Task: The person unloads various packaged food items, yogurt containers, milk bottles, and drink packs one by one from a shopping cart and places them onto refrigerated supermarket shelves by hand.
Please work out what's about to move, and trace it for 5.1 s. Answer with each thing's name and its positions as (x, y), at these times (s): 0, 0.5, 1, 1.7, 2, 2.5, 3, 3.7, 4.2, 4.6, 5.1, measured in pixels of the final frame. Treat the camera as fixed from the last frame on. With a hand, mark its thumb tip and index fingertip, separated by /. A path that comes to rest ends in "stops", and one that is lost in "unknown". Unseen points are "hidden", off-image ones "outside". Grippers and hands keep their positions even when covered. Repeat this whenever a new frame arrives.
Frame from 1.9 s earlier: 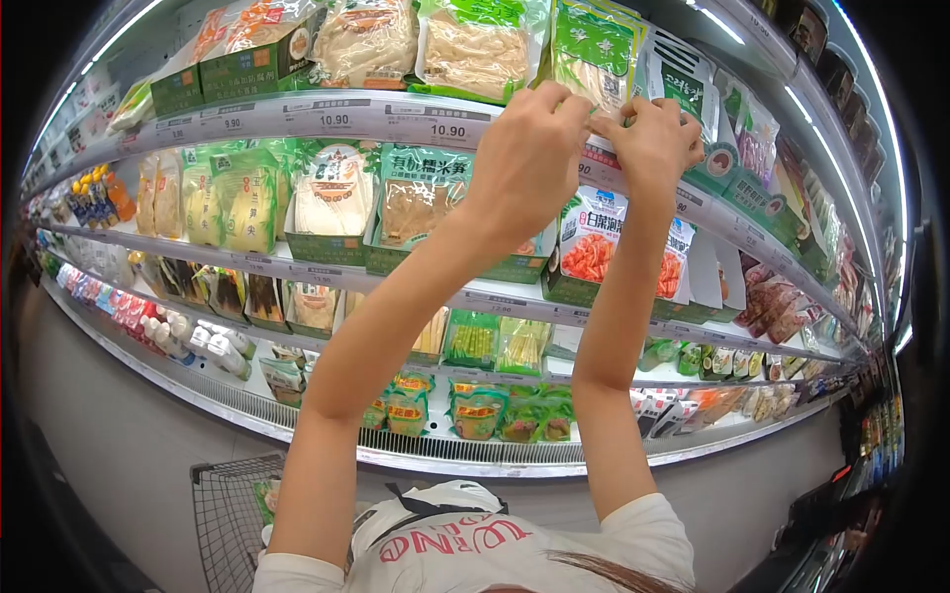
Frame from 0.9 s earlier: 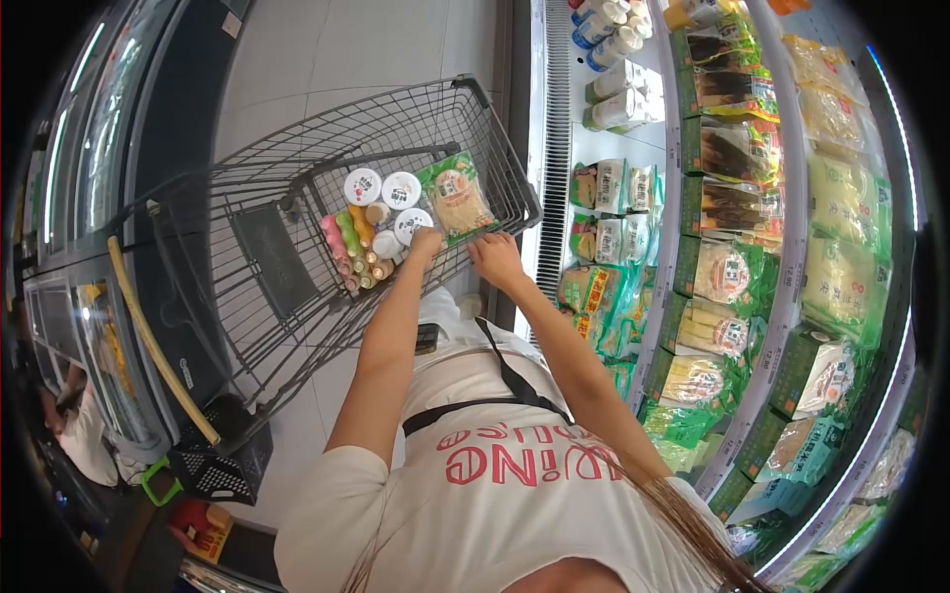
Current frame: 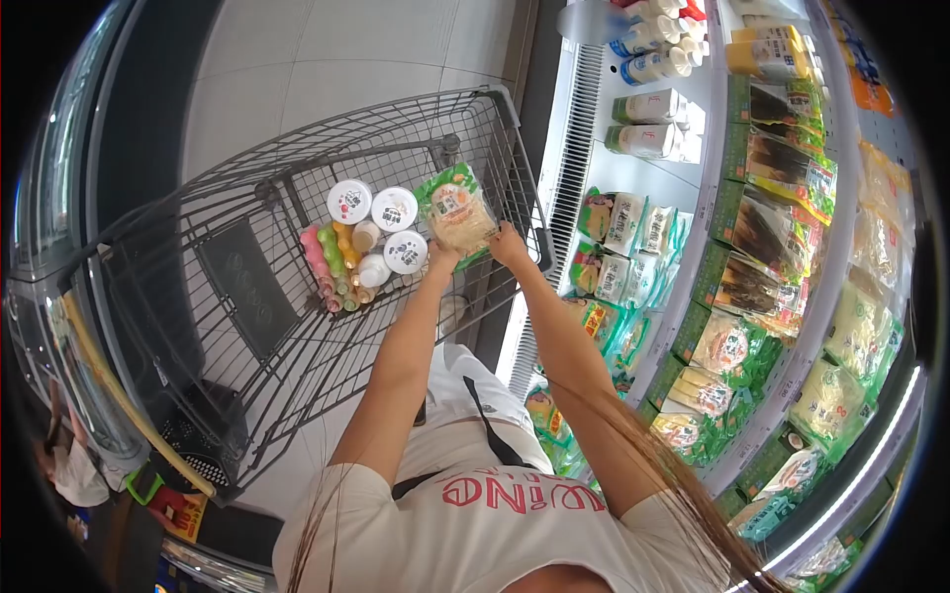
wire shopping cart with yellow handle: (319, 267) (319, 267) (319, 267) (319, 267) (319, 267) (319, 267) (319, 267) (319, 267) (319, 267) (319, 267) (311, 220)
green bamboo shoot pouch with round label: (457, 215) (456, 213) (618, 331) (696, 504) (739, 577) outside outside stops
left hand: (464, 248)/(444, 237) (446, 245)/(448, 241) (543, 370)/(555, 305) (666, 508)/(690, 472) (695, 585)/(735, 556) outside (780, 589)/(799, 592) (778, 588)/(788, 592) (595, 447)/(614, 439) (415, 375)/(408, 361) (423, 326)/(410, 317)
right hand: (491, 236)/(501, 222) (489, 219)/(487, 230) (641, 388)/(638, 370) (672, 528)/(685, 511) outside outside outside outside (682, 484)/(700, 486) (483, 358)/(494, 334) (477, 283)/(482, 265)

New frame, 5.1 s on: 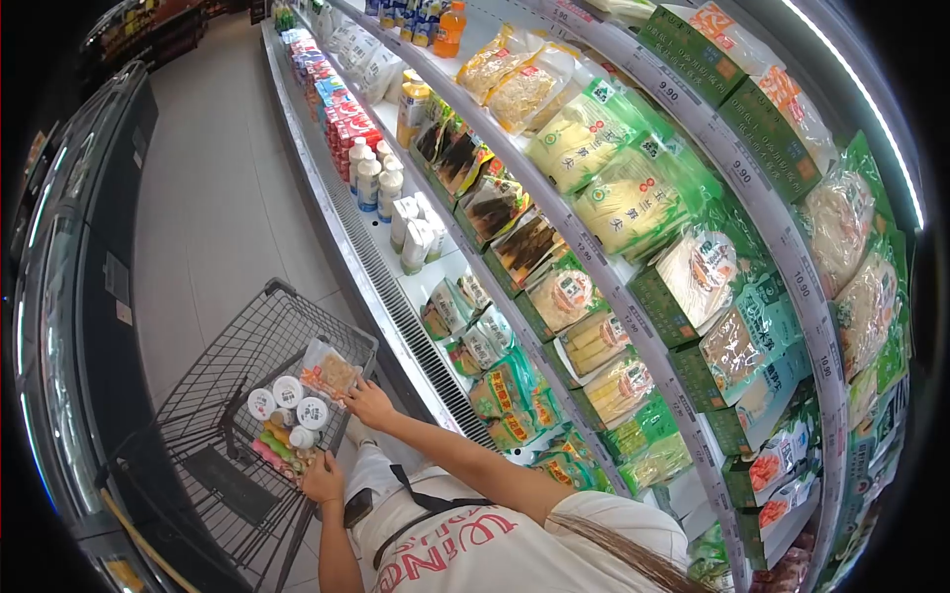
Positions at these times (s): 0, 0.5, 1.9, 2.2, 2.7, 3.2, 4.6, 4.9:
wire shopping cart with yellow handle: (245, 430) (187, 353) (181, 312) stops
orange and clear pouch of shredded bamboo shoots: (330, 371) (330, 371) (288, 311) (274, 301) (242, 247) (307, 143) (744, 57) (738, 56)
left hand: (327, 453)/(322, 454) (279, 390)/(278, 395) (295, 337)/(298, 345) (260, 306)/(264, 306) (225, 271)/(230, 266) (280, 183)/(286, 178) (709, 32)/(703, 12) (704, 32)/(702, 16)
right hand: (349, 412)/(344, 400) (304, 351)/(305, 339) (288, 294)/(301, 292) (280, 282)/(297, 297) (247, 228)/(245, 239) (327, 129)/(324, 133) (766, 54)/(791, 70) (743, 70)/(765, 90)

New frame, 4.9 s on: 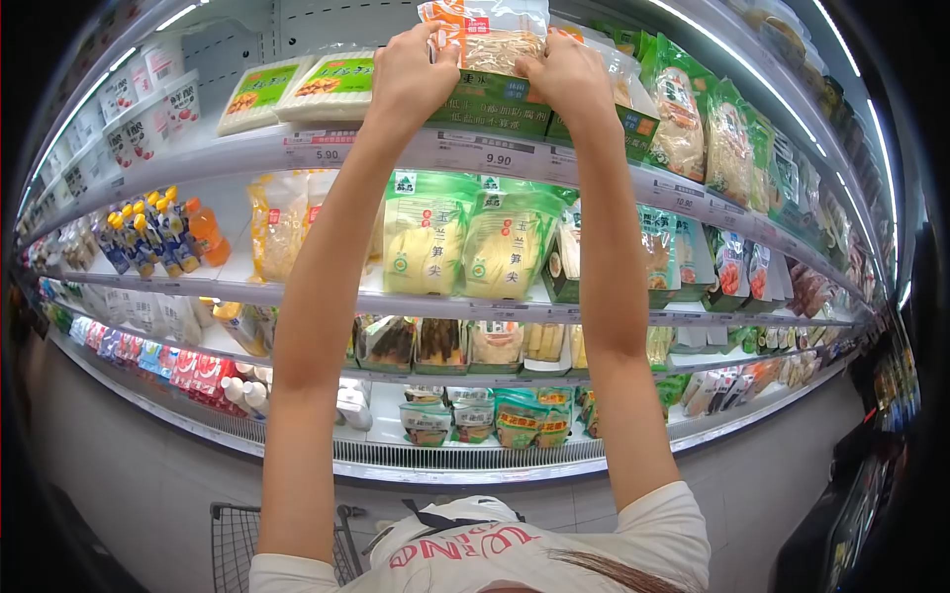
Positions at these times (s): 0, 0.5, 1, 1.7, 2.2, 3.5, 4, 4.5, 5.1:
white rice cake pack with green label: (307, 541) (307, 541) (307, 541) (307, 541) (311, 541) (222, 540) (196, 492) (223, 381) (223, 80)
left hand: (449, 49)/(432, 25) (463, 26)/outside (455, 29)/(451, 15) (323, 541)/(318, 538) (314, 547)/(318, 551) (216, 564)/(219, 553) (185, 525)/(188, 509) (210, 425)/(196, 403) (191, 109)/(192, 87)
right hand: (514, 57)/(545, 56) (502, 58)/(527, 79) (498, 47)/(526, 58) (341, 493)/(335, 485) (299, 541)/(300, 538) (207, 520)/(214, 524) (185, 459)/(185, 466) (245, 364)/(242, 339) (236, 68)/(265, 37)

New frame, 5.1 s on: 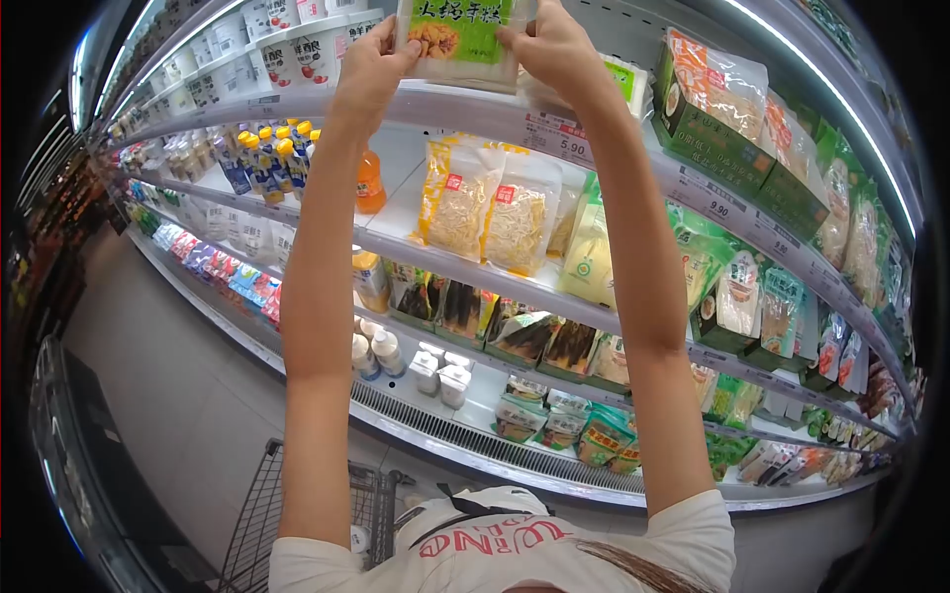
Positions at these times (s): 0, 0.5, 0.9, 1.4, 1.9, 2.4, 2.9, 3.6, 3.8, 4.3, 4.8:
wire shopping cart with yellow handle: (267, 526) (267, 526) (267, 526) (267, 526) (267, 526) (267, 526) (267, 526) (219, 542) (216, 519) (192, 488) (189, 473)
white rice cake pack with green label: (460, 27) (474, 49) (488, 53) (488, 50) stops
left hand: (422, 43)/(415, 20) (443, 24)/(425, 59) (468, 39)/(437, 36) (444, 24)/(434, 44) (465, 42)/(438, 51) (411, 136)/(388, 100) (374, 573)/(359, 571) (335, 553)/(336, 554) (319, 536)/(321, 537) (267, 485)/(271, 488) (239, 455)/(243, 458)
right hand: (497, 21)/(525, 1) (482, 77)/(524, 54) (570, 81)/(565, 60) (568, 93)/(568, 66) (585, 105)/(595, 79) (617, 155)/(637, 126) (392, 527)/(372, 519) (337, 508)/(324, 499) (318, 491)/(305, 483) (268, 452)/(265, 441) (232, 419)/(234, 412)

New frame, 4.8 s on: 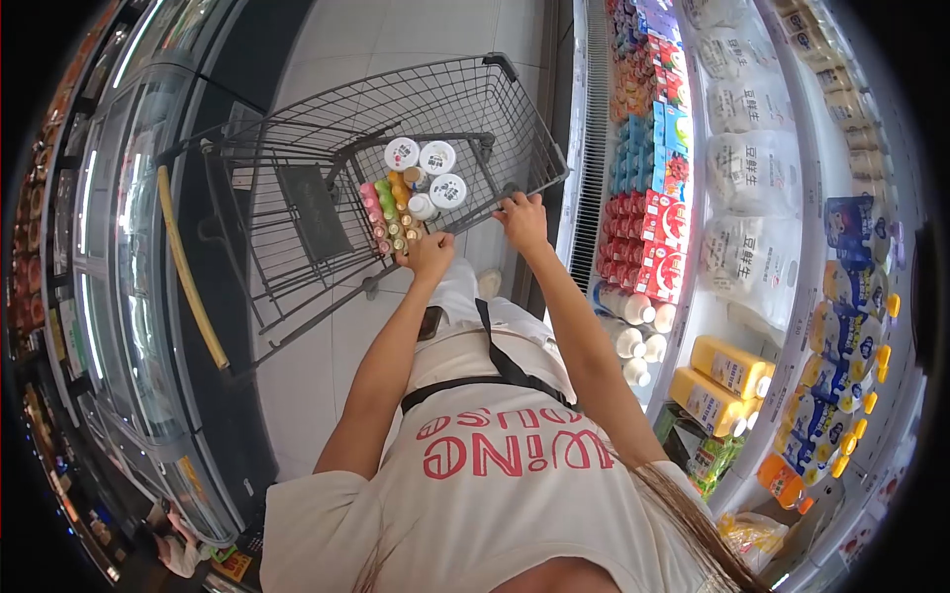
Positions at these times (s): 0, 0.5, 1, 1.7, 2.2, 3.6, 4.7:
wire shopping cart with yellow handle: (371, 193) (563, 182) stops
white yogurt tub with red fruit print: (402, 154) (402, 154) (414, 165) (430, 103) (563, 72) hidden hidden
left hand: (447, 238)/(446, 239) (386, 150)/(380, 153) (384, 139)/(382, 140) (362, 52)/(374, 37) outside unknown
right hand: (495, 214)/(506, 209) (461, 161)/(465, 158) (396, 122)/(404, 113) (418, 23)/(411, 41) (623, 38)/(632, 21) unknown

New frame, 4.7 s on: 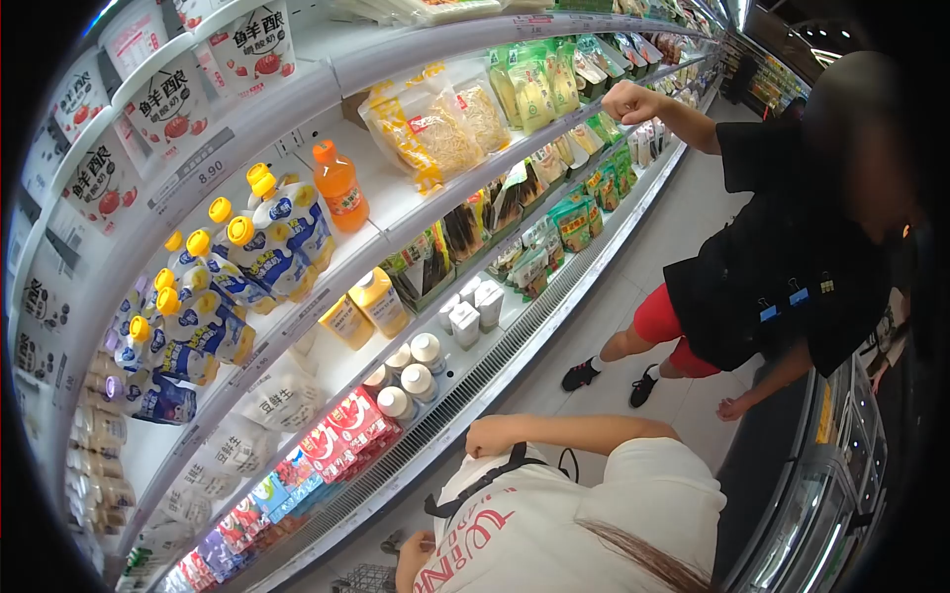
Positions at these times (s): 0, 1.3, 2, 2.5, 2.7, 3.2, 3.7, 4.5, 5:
left hand: (436, 546)/(431, 535) (450, 548)/(443, 538) (462, 562)/(461, 557) (458, 549)/(454, 543) (456, 545)/(454, 541) (448, 541)/(446, 536) (511, 503)/(511, 498) (497, 502)/(497, 495) (450, 522)/(448, 519)
right hand: (480, 459)/(478, 459) (490, 446)/(487, 444) (499, 508)/(501, 502) (483, 496)/(485, 490) (487, 493)/(487, 488) (498, 496)/(507, 484) (511, 482)/(513, 471) (487, 486)/(486, 480) (476, 475)/(483, 474)

